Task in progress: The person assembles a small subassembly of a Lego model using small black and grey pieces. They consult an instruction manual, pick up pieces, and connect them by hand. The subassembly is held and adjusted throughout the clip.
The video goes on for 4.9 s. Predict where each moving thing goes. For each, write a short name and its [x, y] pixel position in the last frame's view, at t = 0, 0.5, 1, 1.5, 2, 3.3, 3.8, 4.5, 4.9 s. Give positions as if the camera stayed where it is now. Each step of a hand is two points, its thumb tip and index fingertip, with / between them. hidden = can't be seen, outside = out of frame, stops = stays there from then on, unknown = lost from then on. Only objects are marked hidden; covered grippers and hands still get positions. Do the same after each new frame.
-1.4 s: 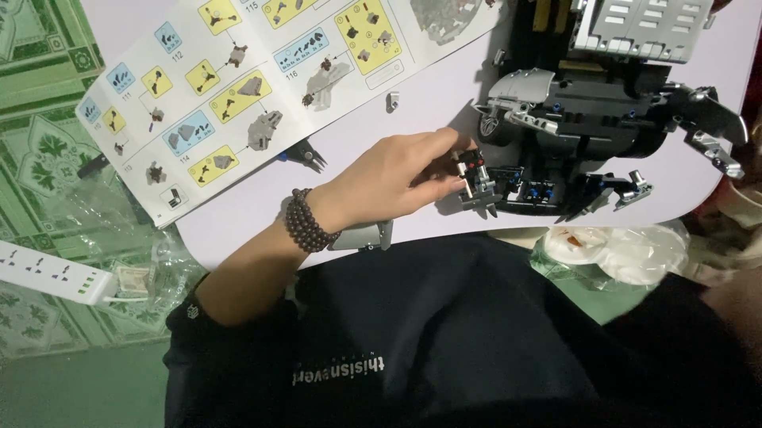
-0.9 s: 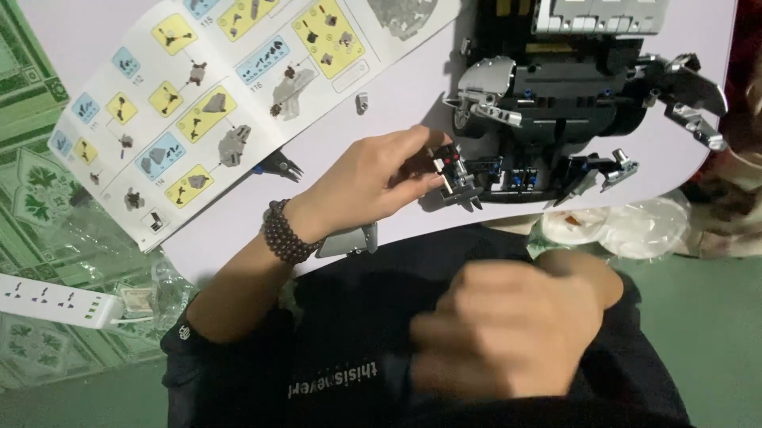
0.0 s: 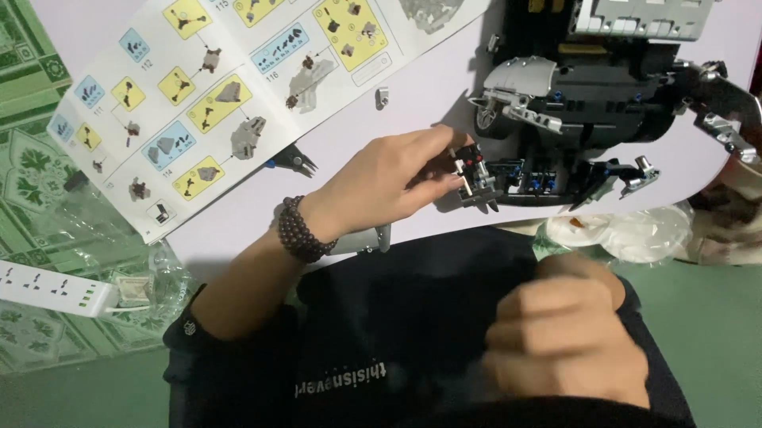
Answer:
left hand: [454, 182]/[459, 149] [456, 178]/[458, 146] [457, 178]/[459, 142] [460, 173]/[459, 140] [464, 173]/[467, 133] [451, 170]/[462, 136] [456, 167]/[459, 131] [460, 172]/[465, 137] [460, 172]/[466, 136]
right hand: [492, 387]/[497, 391] [452, 323]/[437, 315] [430, 329]/[424, 320] [405, 325]/[403, 320] [409, 324]/[399, 315] [402, 327]/[397, 323] [392, 325]/[386, 320] [384, 333]/[397, 320] [386, 329]/[394, 318]

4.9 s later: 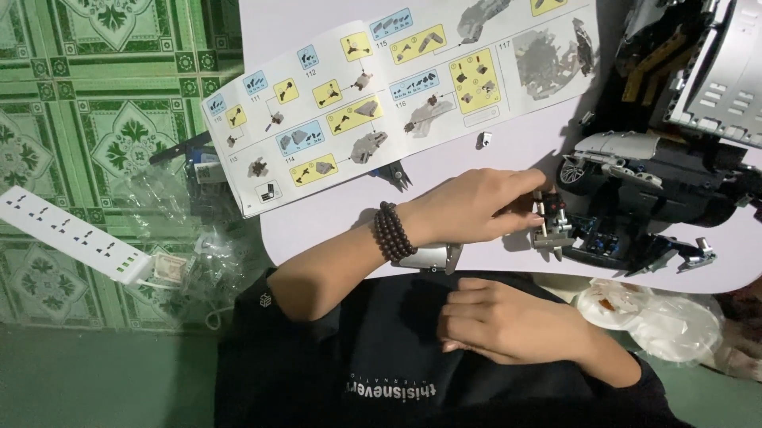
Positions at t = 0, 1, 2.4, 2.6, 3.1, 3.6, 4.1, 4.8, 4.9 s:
silver-grey Lego panel subassembly: [431, 258] [431, 258] [431, 258] [431, 258] [431, 258] [434, 237] [502, 257] [581, 259] [577, 249]
left hand: [531, 222]/[540, 194] [531, 223]/[538, 197] [532, 226]/[545, 200] [536, 229]/[557, 200] [486, 243]/[484, 206] [445, 256]/[464, 204] [500, 248]/[520, 222] [540, 274]/[548, 265] [526, 259]/[533, 246]
right hand: [445, 346]/[453, 337] [450, 344]/[447, 336] [462, 346]/[467, 338] [485, 349]/[475, 339] [510, 316]/[518, 312] [513, 302]/[503, 301] [579, 293]/[591, 247] [616, 272]/[627, 249] [617, 265]/[629, 244]

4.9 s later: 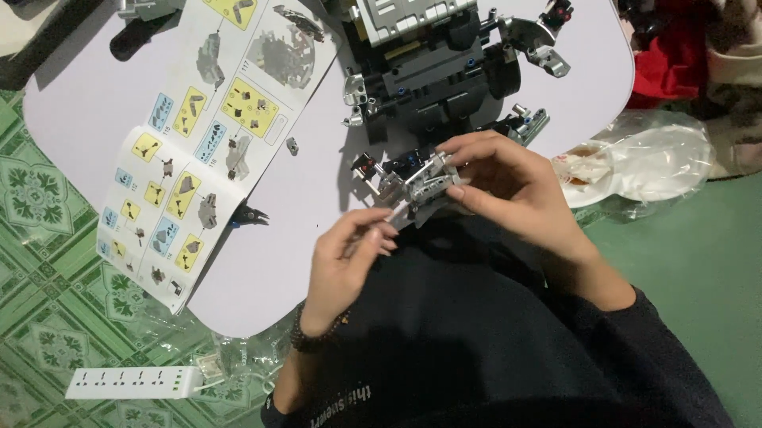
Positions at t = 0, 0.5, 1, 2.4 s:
silver-grey Lego panel subassembly: [426, 190] [431, 161] [432, 156] [432, 169]
left hand: [380, 229]/[391, 210] [384, 199]/[346, 150] [393, 205]/[341, 148] [398, 208]/[370, 153]
right hand: [450, 192]/[447, 166] [448, 174]/[467, 111] [450, 176]/[450, 149] [451, 163]/[448, 151]

